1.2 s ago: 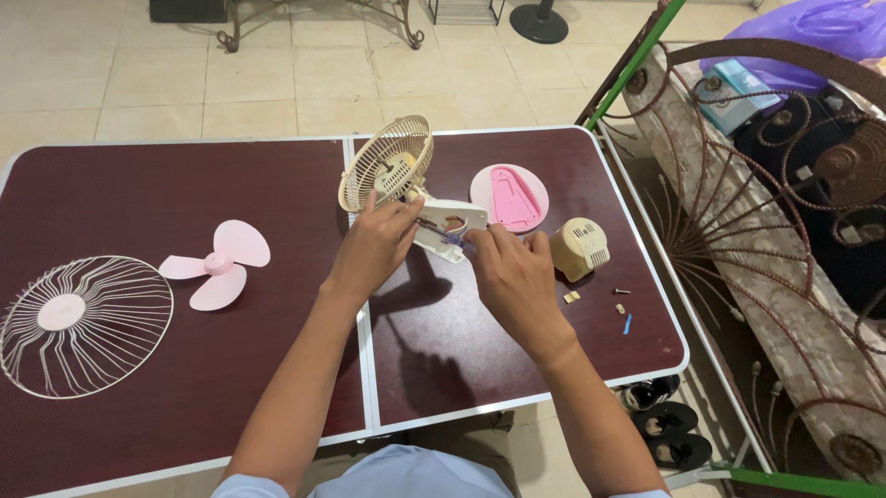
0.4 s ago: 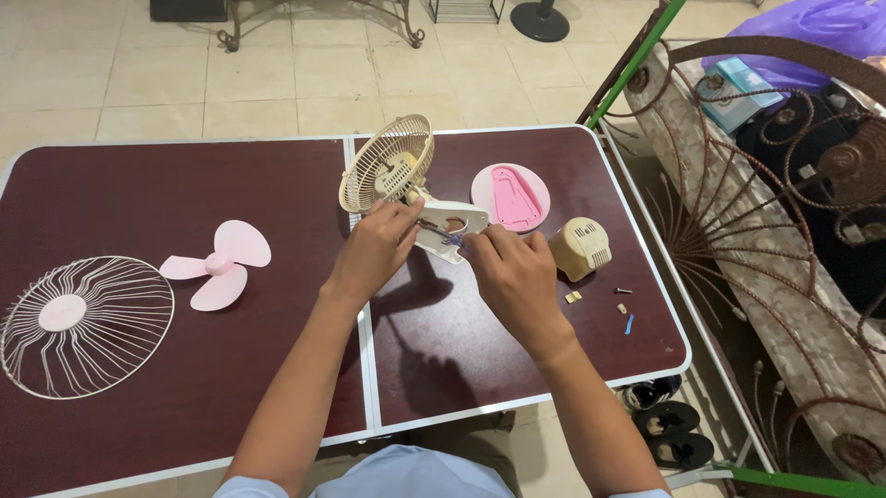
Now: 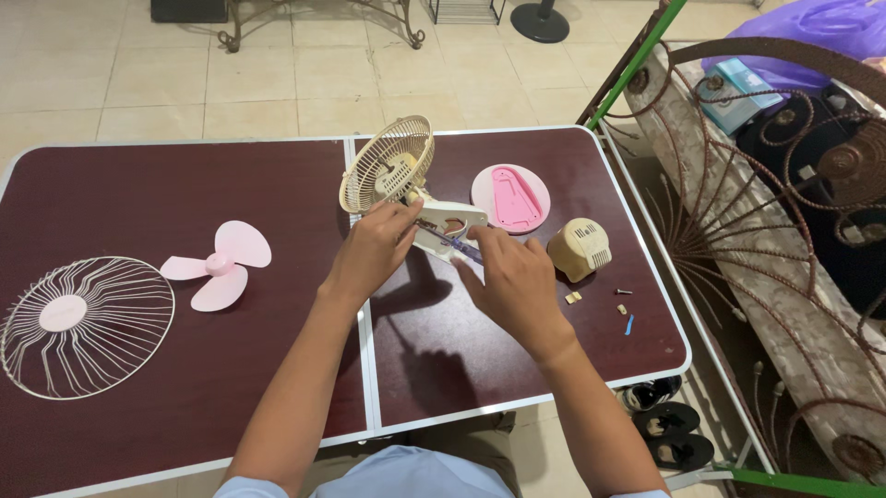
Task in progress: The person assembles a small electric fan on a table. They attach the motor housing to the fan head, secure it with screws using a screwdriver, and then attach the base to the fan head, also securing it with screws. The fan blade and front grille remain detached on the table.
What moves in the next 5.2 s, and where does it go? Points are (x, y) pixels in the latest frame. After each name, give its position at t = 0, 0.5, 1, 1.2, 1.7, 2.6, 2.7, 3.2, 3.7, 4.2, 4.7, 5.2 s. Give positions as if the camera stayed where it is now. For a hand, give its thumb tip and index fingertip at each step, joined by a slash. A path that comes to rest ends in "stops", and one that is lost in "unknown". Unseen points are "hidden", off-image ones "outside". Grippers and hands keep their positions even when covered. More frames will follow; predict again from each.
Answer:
blue-handled screwdriver: (457, 245) (455, 242) (452, 244) (450, 246) (452, 251) (512, 262) (513, 262) (507, 264) (521, 270) stops
round pink fan base: (511, 198) (511, 198) (511, 198) (511, 198) (511, 198) (511, 198) (511, 198) (511, 198) (511, 192) (508, 196) (524, 205) (540, 202)
left hand: (416, 231)/(423, 199) (416, 233)/(422, 201) (416, 230)/(424, 200) (415, 232)/(423, 202) (412, 238)/(416, 211) (398, 270)/(402, 241) (397, 269)/(399, 240) (399, 259)/(398, 230) (400, 247)/(399, 217) (400, 243)/(397, 214) (402, 236)/(399, 202) (403, 227)/(400, 194)
right hand: (460, 264)/(473, 240) (457, 251)/(478, 249) (460, 255)/(471, 249) (451, 257)/(467, 256) (459, 261)/(472, 257) (525, 274)/(529, 264) (525, 275)/(530, 266) (518, 265)/(522, 253) (513, 234)/(511, 232) (508, 229)/(511, 221) (571, 191)/(571, 187) (579, 213)/(588, 205)

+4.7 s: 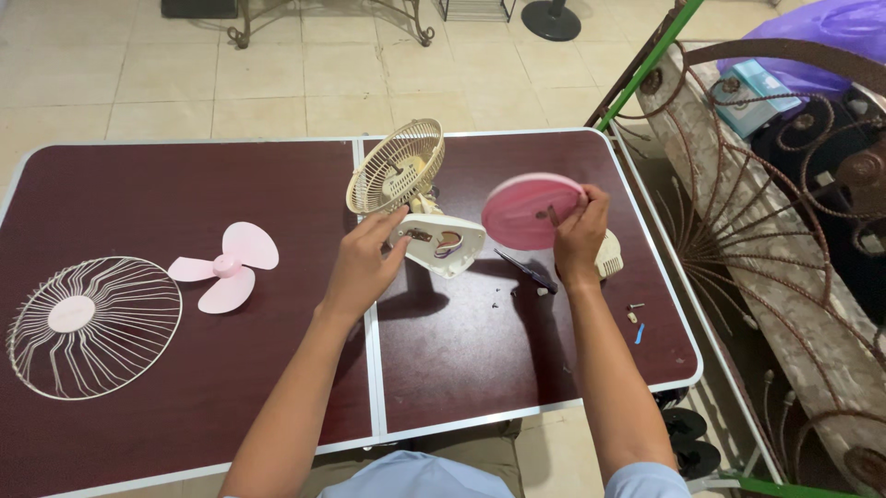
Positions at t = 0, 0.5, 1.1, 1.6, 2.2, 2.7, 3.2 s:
cream fan body with rear grille: (418, 198) (419, 195) (416, 194) (411, 194) (410, 191) (407, 187) (404, 184)
round pink fan base: (534, 212) (551, 209) (463, 247) (452, 248) (448, 242) (438, 237) (434, 234)
left hand: (409, 240)/(407, 206) (410, 231)/(408, 197) (412, 231)/(410, 195) (409, 230)/(416, 198) (401, 223)/(409, 194) (411, 231)/(407, 195) (407, 227)/(398, 205)
right hand: (581, 196)/(581, 191) (589, 219)/(598, 211) (485, 247)/(497, 237) (473, 248)/(487, 237) (472, 244)/(484, 234) (461, 238)/(485, 225) (462, 240)/(470, 227)

